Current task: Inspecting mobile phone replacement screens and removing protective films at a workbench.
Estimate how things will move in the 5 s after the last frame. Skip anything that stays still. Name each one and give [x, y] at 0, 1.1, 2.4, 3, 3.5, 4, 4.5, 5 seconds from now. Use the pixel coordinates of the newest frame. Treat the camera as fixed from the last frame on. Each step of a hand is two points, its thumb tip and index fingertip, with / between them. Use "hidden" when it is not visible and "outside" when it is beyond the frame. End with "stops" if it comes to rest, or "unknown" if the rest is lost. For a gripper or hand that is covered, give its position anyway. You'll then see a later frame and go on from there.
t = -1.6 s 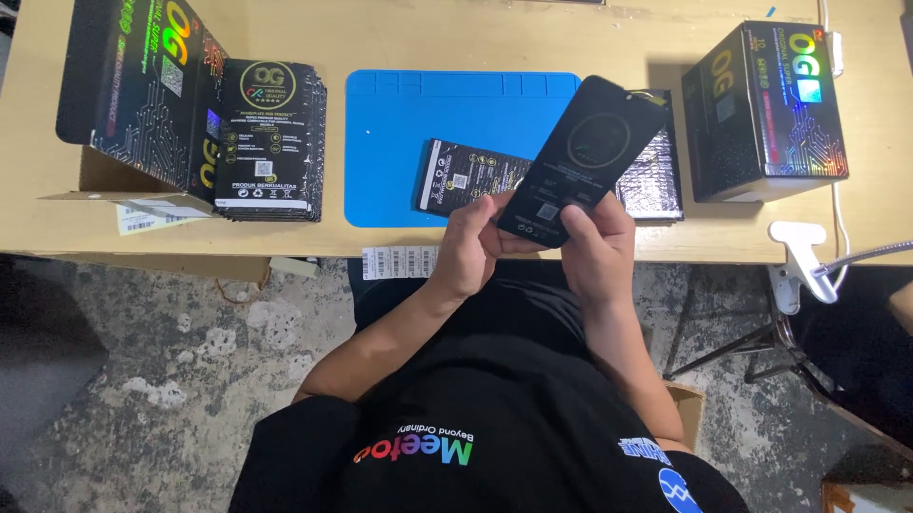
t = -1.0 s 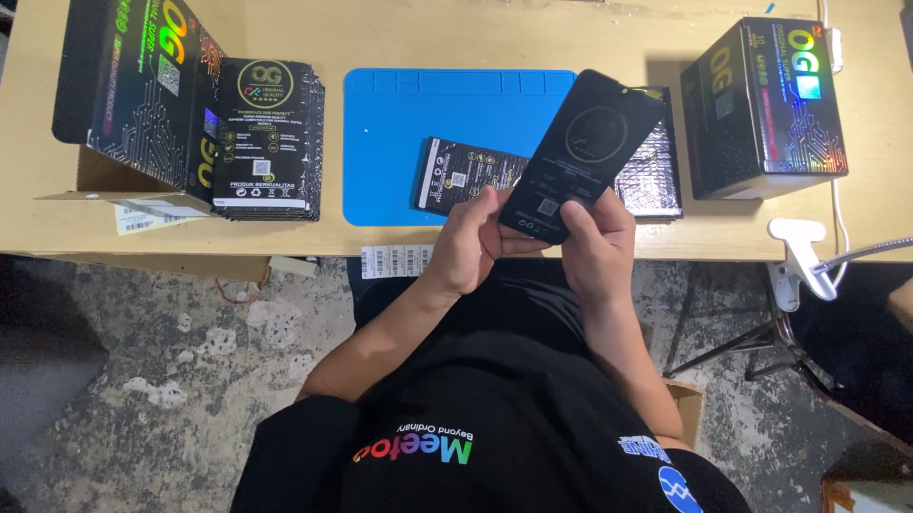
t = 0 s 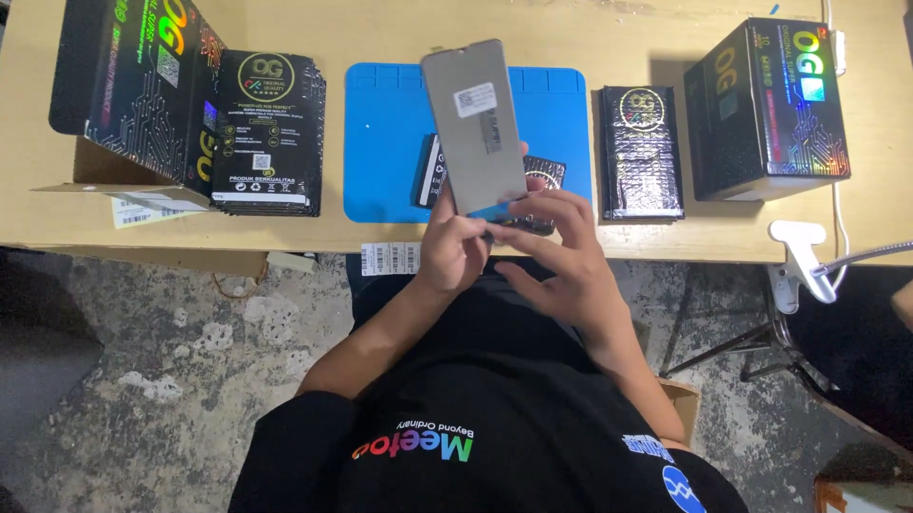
phone replacement screen: [475, 131] [466, 146] [468, 140] [466, 134] [513, 149] [509, 150] [519, 159] [541, 180]
left hand: [486, 218]/[490, 139] [475, 266]/[468, 137] [458, 248]/[483, 131] [486, 213]/[483, 141] [528, 235]/[525, 184] [532, 235]/[508, 161] [530, 241]/[515, 154] [542, 264]/[538, 169]
right hand: [491, 262]/[489, 229] [523, 303]/[496, 253] [509, 309]/[478, 273] [519, 271]/[520, 230] [496, 249]/[570, 158] [505, 250]/[571, 152] [546, 257]/[575, 193] [578, 290]/[565, 282]

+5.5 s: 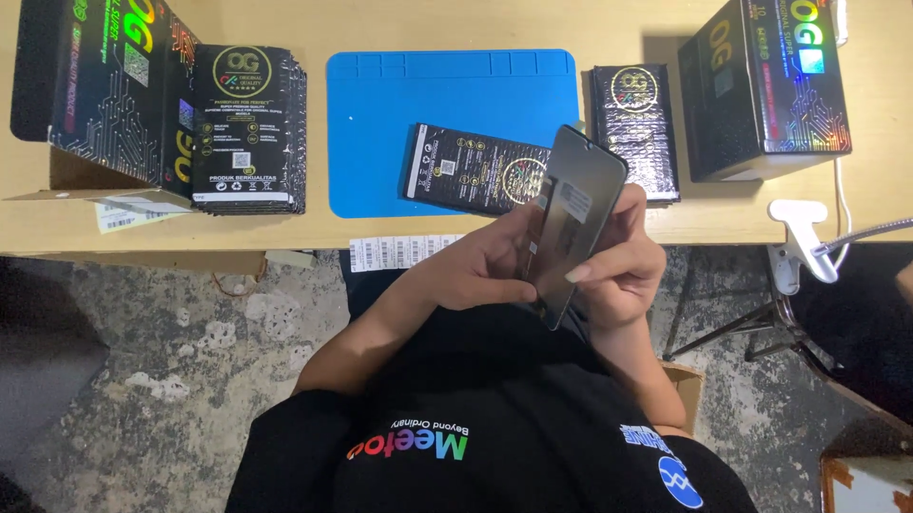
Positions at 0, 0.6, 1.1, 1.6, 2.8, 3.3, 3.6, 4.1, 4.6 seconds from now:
phone replacement screen: [573, 224] [590, 250] [596, 255] [571, 202] [557, 162] [557, 155] [564, 151] [581, 139] [579, 140]
left hand: [541, 288]/[567, 192] [543, 305]/[569, 213] [541, 306]/[569, 214] [535, 276]/[539, 177] [552, 259]/[572, 236] [540, 246]/[561, 229] [531, 242]/[556, 216] [521, 223]/[545, 199] [518, 220]/[542, 202]
right hand: [578, 284]/[574, 283] [673, 241]/[661, 242] [693, 244]/[629, 192] [629, 200]/[660, 150] [551, 203]/[553, 129] [547, 203]/[560, 136] [553, 195]/[573, 132] [565, 188]/[611, 133] [563, 190]/[605, 134]

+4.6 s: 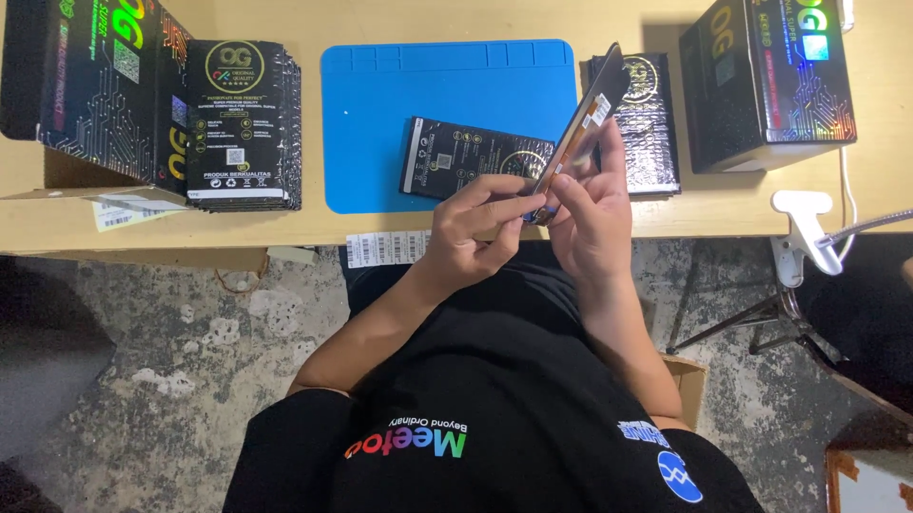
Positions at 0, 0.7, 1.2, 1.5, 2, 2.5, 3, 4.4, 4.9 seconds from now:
phone replacement screen: [579, 133] [568, 147] [530, 204] [511, 230] [499, 230] [534, 179] [559, 160] [267, 109] [398, 116]
small white barcode sticker: hidden hidden hidden hidden hidden hidden hidden [459, 248] [523, 256]
left hand: [517, 215]/[541, 196] [542, 255]/[552, 240] [525, 249]/[534, 240] [502, 238]/[512, 231] [468, 209]/[484, 193] [507, 220]/[511, 209] [515, 215]/[518, 133] [235, 156]/[311, 120] [356, 158]/[406, 128]
right hand: [564, 184]/[607, 127] [552, 203]/[581, 117] [524, 256]/[541, 136] [517, 286]/[515, 171] [505, 278]/[512, 162] [515, 232]/[564, 130] [534, 205]/[579, 129] [535, 299]/[478, 256] [559, 281]/[538, 251]

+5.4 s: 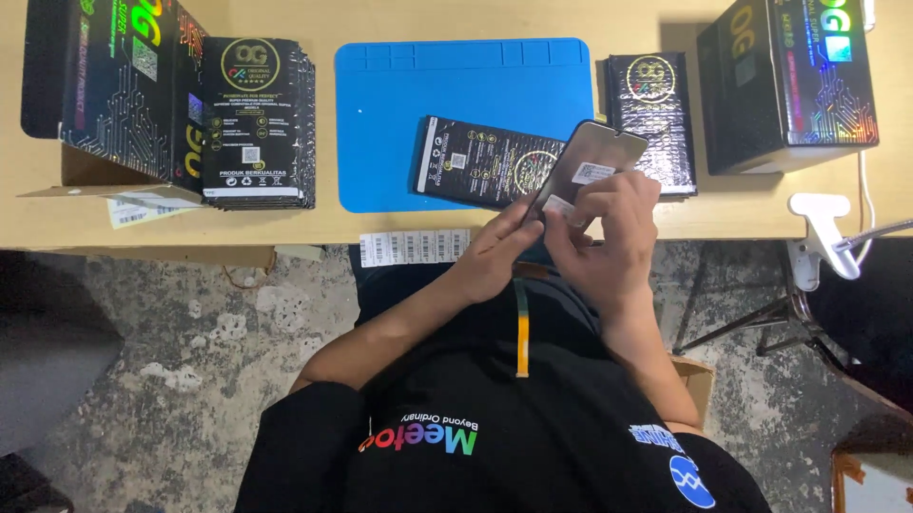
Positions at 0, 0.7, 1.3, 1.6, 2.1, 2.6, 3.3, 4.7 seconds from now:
phone replacement screen: [578, 188] [578, 191] [574, 194] [579, 202] [422, 128] [539, 147] [671, 136] [615, 145]
black bubble pouch: [491, 164] [491, 164] [491, 164] [491, 164] [491, 164] [491, 164] [494, 171] [523, 192]
small white barcode sticker: [559, 208] [555, 208] [546, 210] [556, 214] [419, 145] hidden hidden hidden
left hand: [535, 225]/[549, 192] [536, 230]/[559, 194] [529, 232]/[548, 196] [537, 235]/[564, 204] [416, 171]/[429, 118] [536, 219]/[522, 153] [517, 219]/[512, 129] [555, 239]/[523, 130]
right hand: [547, 204]/[574, 223] [548, 203]/[570, 225] [560, 200]/[662, 151] [549, 203]/[696, 125] [544, 233]/[538, 155] [553, 237]/[546, 152] [649, 180]/[654, 171] [614, 187]/[604, 136]

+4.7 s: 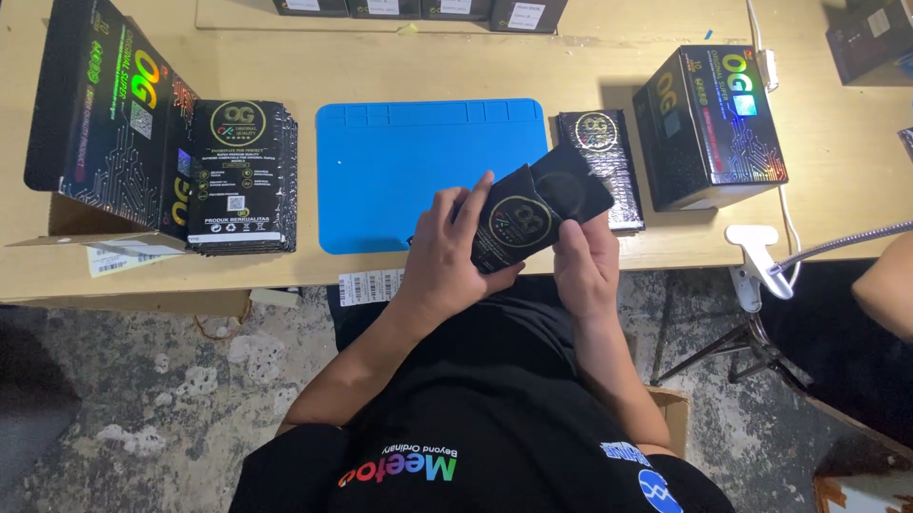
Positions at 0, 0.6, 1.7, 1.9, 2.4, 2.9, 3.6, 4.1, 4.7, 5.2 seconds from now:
black bubble pouch: [492, 228] [499, 177] [591, 184] [598, 165] stops
black bubble pouch: [237, 175] [237, 175] [237, 175] [244, 197] [284, 229] [484, 221] [493, 242] [428, 190] [387, 208] [387, 208]
phone replacement screen: hidden hidden hidden hidden hidden hidden hidden [636, 196] [590, 229] [540, 235]
left hand: [523, 270]/[488, 174] [499, 243]/[442, 155] [272, 278]/[258, 237] [274, 267]/[279, 251] [263, 299]/[276, 289] [439, 262]/[429, 215] [459, 270]/[457, 209] [421, 246]/[384, 154] [440, 276]/[408, 183] [500, 303]/[522, 228]
right hand: [570, 221]/[558, 178] [509, 243]/[511, 208] [621, 225]/[616, 182] [580, 228]/[562, 195] [510, 250]/[489, 247] [577, 237]/[588, 236] [525, 259]/[517, 261] [681, 208]/[674, 186] [643, 199]/[632, 216] [619, 212]/[575, 218]

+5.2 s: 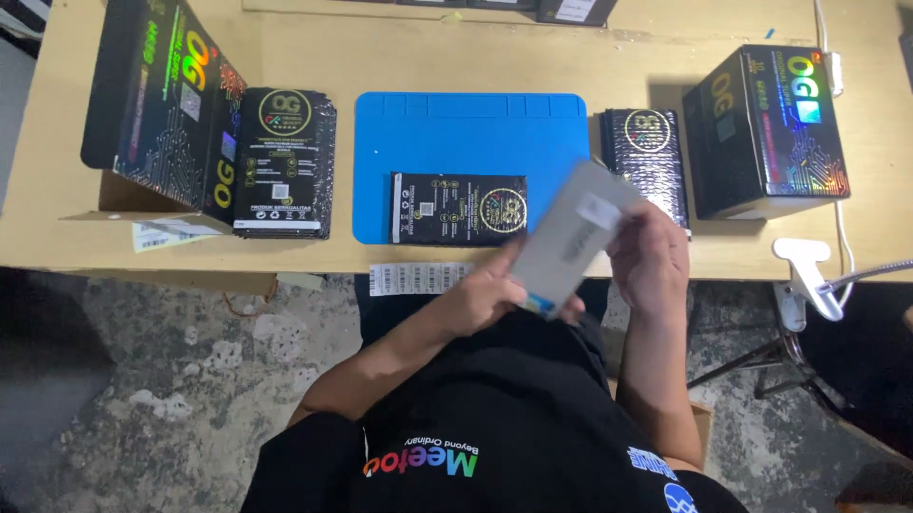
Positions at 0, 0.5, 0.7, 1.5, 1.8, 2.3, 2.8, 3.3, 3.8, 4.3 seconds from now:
phone replacement screen: [573, 238] [485, 155] [480, 159] [482, 167] [483, 168] [494, 162] [458, 107] [511, 169] [530, 183] [538, 185]
left hand: [528, 305]/[555, 231] [476, 281]/[485, 167] [480, 283]/[476, 159] [488, 282]/[476, 159] [486, 286]/[480, 163] [487, 263]/[502, 168] [458, 216]/[458, 109] [503, 263]/[491, 178] [534, 273]/[520, 194] [538, 270]/[528, 194]
right hand: [659, 220]/[610, 223] [577, 337]/[496, 283] [592, 330]/[498, 272] [606, 316]/[517, 265] [600, 318]/[516, 268] [564, 321]/[495, 275] [508, 343]/[482, 296] [530, 308]/[524, 283] [534, 304]/[528, 284] [542, 304]/[532, 284]

